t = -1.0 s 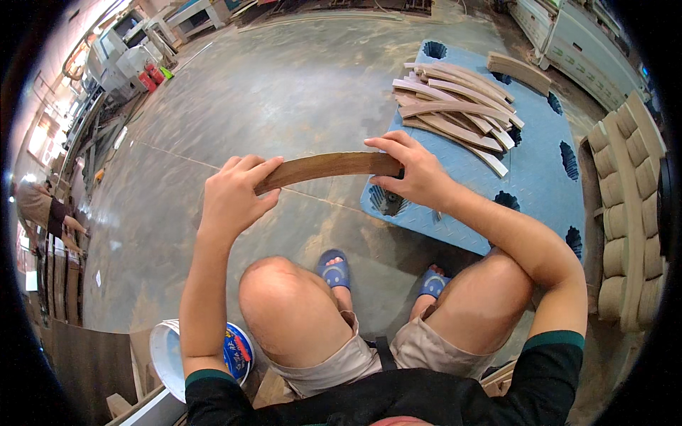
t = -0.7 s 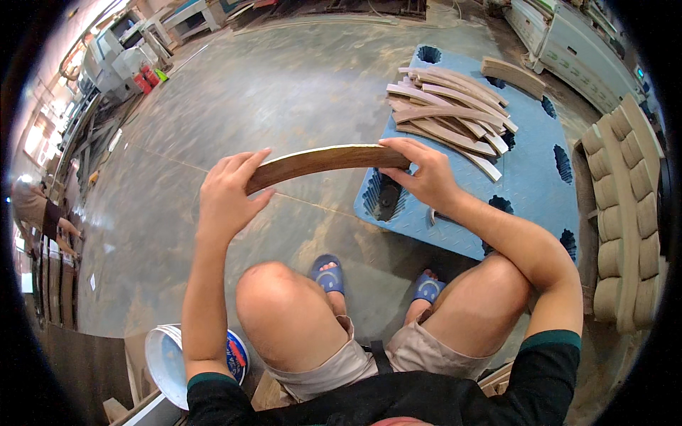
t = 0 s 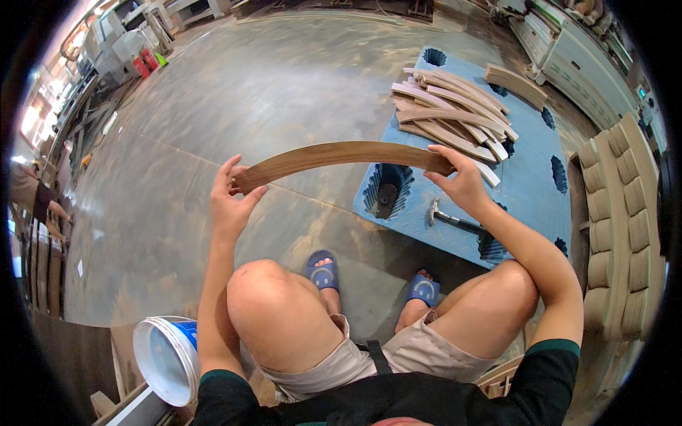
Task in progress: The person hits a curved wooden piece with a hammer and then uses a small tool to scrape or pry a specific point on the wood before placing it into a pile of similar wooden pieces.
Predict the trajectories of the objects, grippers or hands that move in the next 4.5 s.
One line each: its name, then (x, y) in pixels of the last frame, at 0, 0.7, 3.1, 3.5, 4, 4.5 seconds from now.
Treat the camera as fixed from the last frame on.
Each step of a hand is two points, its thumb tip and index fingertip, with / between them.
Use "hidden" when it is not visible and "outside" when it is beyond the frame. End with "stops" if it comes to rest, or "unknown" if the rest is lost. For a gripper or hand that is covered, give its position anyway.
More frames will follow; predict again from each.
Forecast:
dark curved wooden slat: (341, 152) (343, 157) (525, 311) stops
left hand: (263, 188)/(240, 156) (267, 196)/(252, 174) (364, 125)/(388, 117) (391, 207)/(413, 199) (377, 211)/(394, 200) (374, 206)/(391, 195)
right hand: (428, 176)/(431, 148) (423, 174)/(428, 145) (512, 395)/(520, 393) (505, 388)/(515, 387) (499, 366)/(515, 371) (490, 359)/(515, 357)

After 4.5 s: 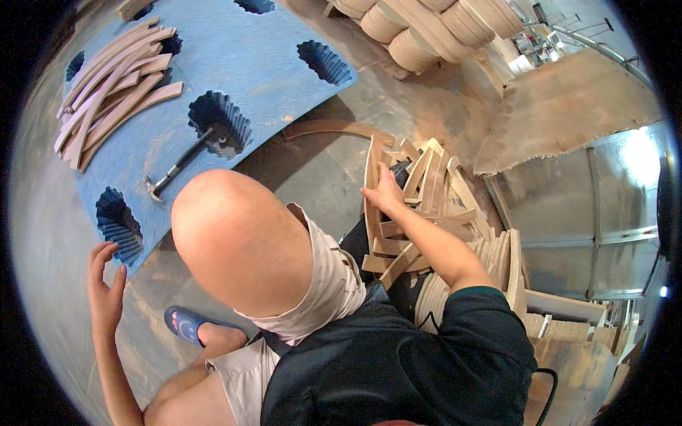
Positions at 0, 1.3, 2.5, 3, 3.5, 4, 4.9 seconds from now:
light curved wooden slat: (370, 192) (369, 201) (330, 182) (307, 167) stops
light curved wooden slat: (376, 192) (376, 201) (336, 186) (334, 189) (332, 191) (330, 188) (326, 161)
left hand: (120, 271)/(115, 247) (122, 272)/(116, 250) (114, 290)/(107, 269) (113, 282)/(108, 262) (116, 284)/(110, 264) (115, 287)/(110, 267) (119, 289)/(113, 269)
right hand: (363, 190)/(382, 162) (363, 207)/(383, 194) (334, 154)/(345, 159) (322, 155)/(336, 154) (336, 192)/(332, 183) (336, 190)/(328, 181) (324, 165)/(314, 153)

